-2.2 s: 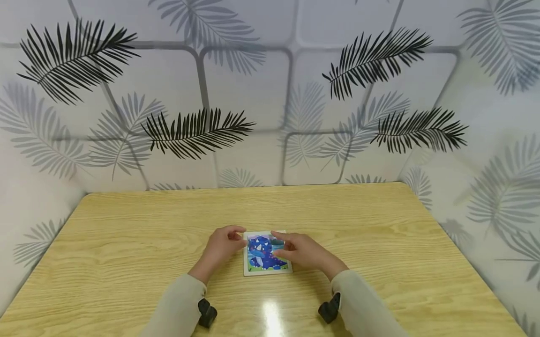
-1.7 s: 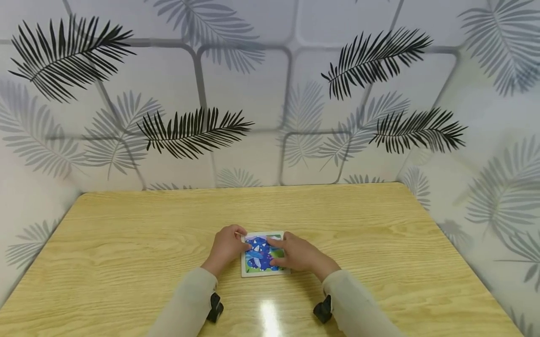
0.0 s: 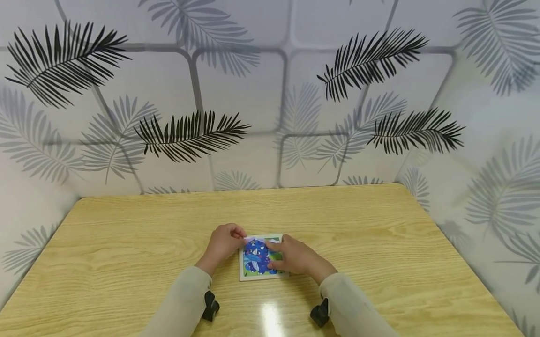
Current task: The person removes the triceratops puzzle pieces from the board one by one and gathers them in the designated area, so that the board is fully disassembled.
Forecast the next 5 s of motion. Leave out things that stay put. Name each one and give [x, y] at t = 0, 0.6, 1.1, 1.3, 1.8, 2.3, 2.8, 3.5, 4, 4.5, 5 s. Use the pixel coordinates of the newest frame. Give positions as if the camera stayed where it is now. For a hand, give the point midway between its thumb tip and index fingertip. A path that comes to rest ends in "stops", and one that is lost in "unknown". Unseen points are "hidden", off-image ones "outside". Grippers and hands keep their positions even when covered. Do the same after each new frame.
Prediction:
blue and lilac corner puzzle piece: [250, 243] [231, 245] [204, 249] stops
left hand: [249, 234] [232, 234] [210, 238] [207, 239] [207, 240] [223, 235] [254, 237] [257, 243] [257, 242] stops

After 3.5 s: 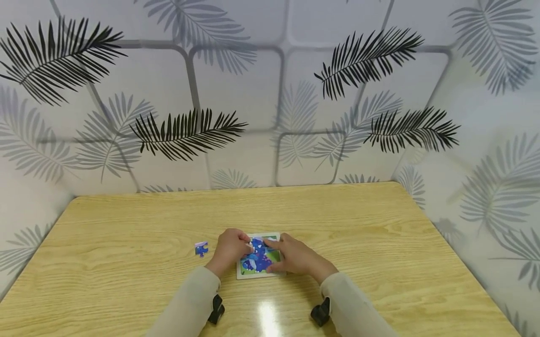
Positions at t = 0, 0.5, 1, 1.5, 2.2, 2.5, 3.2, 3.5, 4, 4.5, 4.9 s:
blue and lilac edge puzzle piece: [257, 243] [258, 243] [258, 243] [258, 242] [238, 234] [212, 240] [221, 244] stops
left hand: [255, 241] [254, 241] [254, 238] [254, 237] [234, 229] [211, 235] [218, 238] [218, 239] [218, 238] [242, 235] [263, 236]

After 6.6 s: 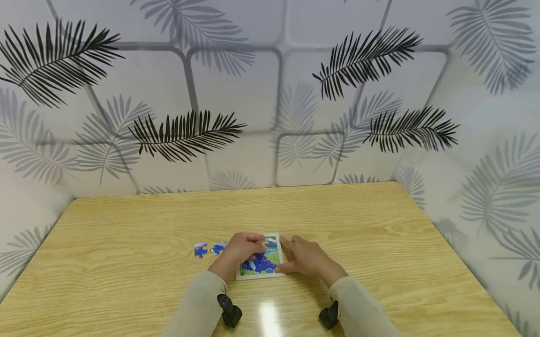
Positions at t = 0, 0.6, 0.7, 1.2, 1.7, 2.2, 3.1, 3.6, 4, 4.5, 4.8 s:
green mountain corner puzzle piece: [270, 244] [272, 243] [271, 243] [271, 241] [261, 237] [216, 250] [199, 271] stops
left hand: [268, 236] [270, 232] [270, 232] [269, 233] [258, 228] [216, 243] [200, 264] [203, 261] [224, 251] [246, 244] [248, 248]

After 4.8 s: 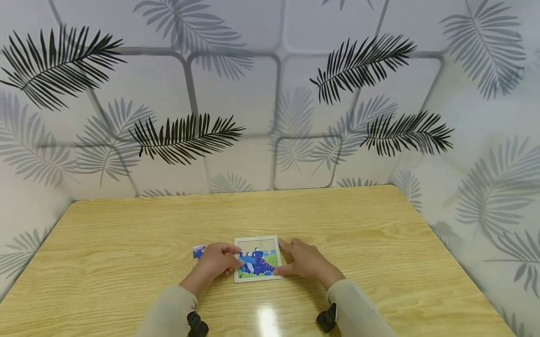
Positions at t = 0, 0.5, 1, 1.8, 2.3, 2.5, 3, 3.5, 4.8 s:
light blue dinosaur face puzzle piece: [246, 258] [246, 258] [245, 259] [242, 254] [215, 255] [213, 260] [219, 270] [217, 276] [217, 276]
left hand: [247, 250] [247, 252] [246, 251] [241, 243] [217, 245] [215, 248] [219, 255] [219, 253] [248, 252]

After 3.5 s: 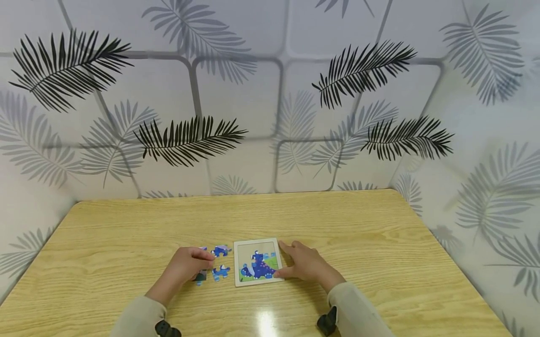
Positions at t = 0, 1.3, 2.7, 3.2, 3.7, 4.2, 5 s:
dark blue puzzle piece: [257, 259] [257, 259] [257, 259] [259, 258] [259, 257] [274, 246] [293, 244]
left hand: [220, 255] [249, 254] stops
right hand: [277, 250] [277, 250] [260, 250] [261, 249] [261, 248] [277, 233] [295, 233]

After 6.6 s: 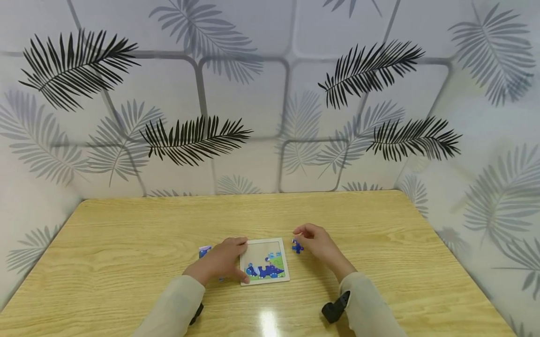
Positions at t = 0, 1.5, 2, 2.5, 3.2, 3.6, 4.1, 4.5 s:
light green and blue puzzle piece: [275, 259] [275, 259] [275, 258] [276, 257] [300, 246] [315, 243] stops
right hand: [294, 231] [279, 251] [280, 249] [281, 244] [304, 236] [317, 233] stops

